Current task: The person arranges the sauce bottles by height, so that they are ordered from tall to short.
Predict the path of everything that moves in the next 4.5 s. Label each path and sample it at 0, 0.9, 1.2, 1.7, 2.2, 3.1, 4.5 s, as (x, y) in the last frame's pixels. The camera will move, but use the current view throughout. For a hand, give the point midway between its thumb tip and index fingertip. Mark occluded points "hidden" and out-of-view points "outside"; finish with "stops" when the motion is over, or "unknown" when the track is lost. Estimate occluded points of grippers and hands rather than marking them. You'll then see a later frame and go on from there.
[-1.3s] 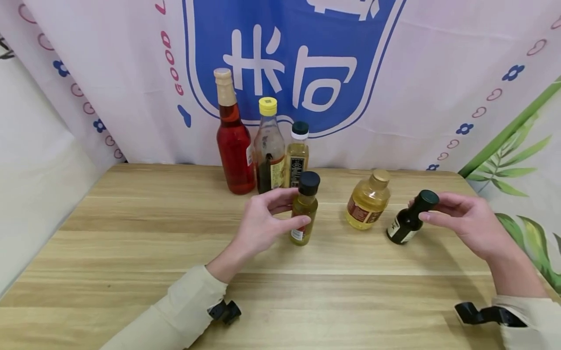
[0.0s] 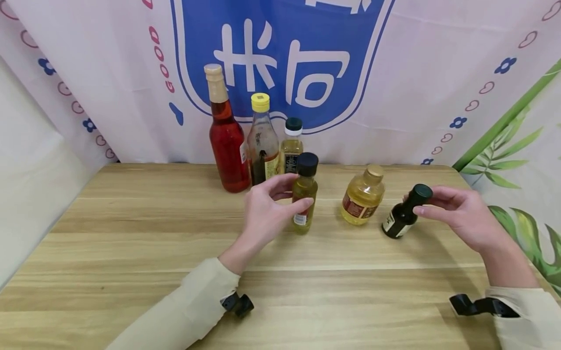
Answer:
small oil bottle with black cap and red label: (304, 194) (324, 166) (323, 166) (321, 166) (320, 165) stops
left hand: (297, 186) (318, 161) (317, 159) (315, 160) (312, 161) stops

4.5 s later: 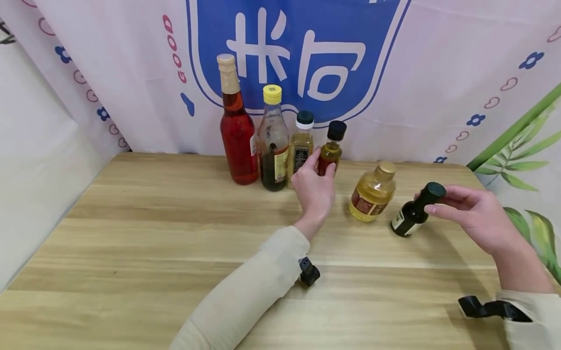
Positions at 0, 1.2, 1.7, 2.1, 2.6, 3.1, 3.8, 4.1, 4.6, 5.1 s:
squat yellow oil bottle with gold cap: (373, 193) (373, 193) (373, 193) (374, 193) (374, 192) (375, 192) (374, 192) (375, 192) (374, 188) (367, 172)
left hand: (318, 154) (354, 167) (368, 177) (367, 183) (367, 185) (367, 188) (366, 189) (367, 188) (367, 185) (359, 171)

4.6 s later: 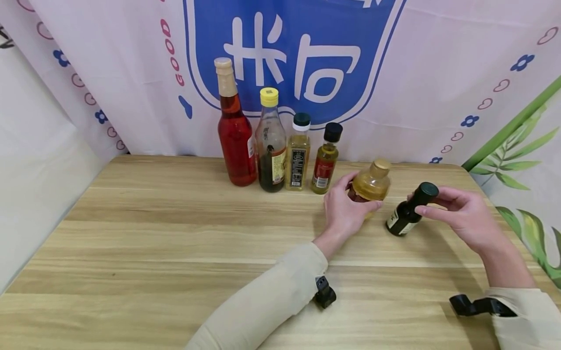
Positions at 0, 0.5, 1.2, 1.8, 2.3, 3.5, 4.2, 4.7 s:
squat yellow oil bottle with gold cap: (370, 189) (363, 173) (362, 172) stops
small dark green bottle: (410, 211) (410, 211) (410, 210) (410, 211) (410, 211) (411, 208) (409, 181) (399, 178)
left hand: (363, 186) (355, 172) (354, 169) (355, 165) (355, 162) (356, 158) stops
right hand: (407, 202) (407, 202) (407, 202) (407, 202) (407, 202) (406, 200) (402, 173) (392, 168)

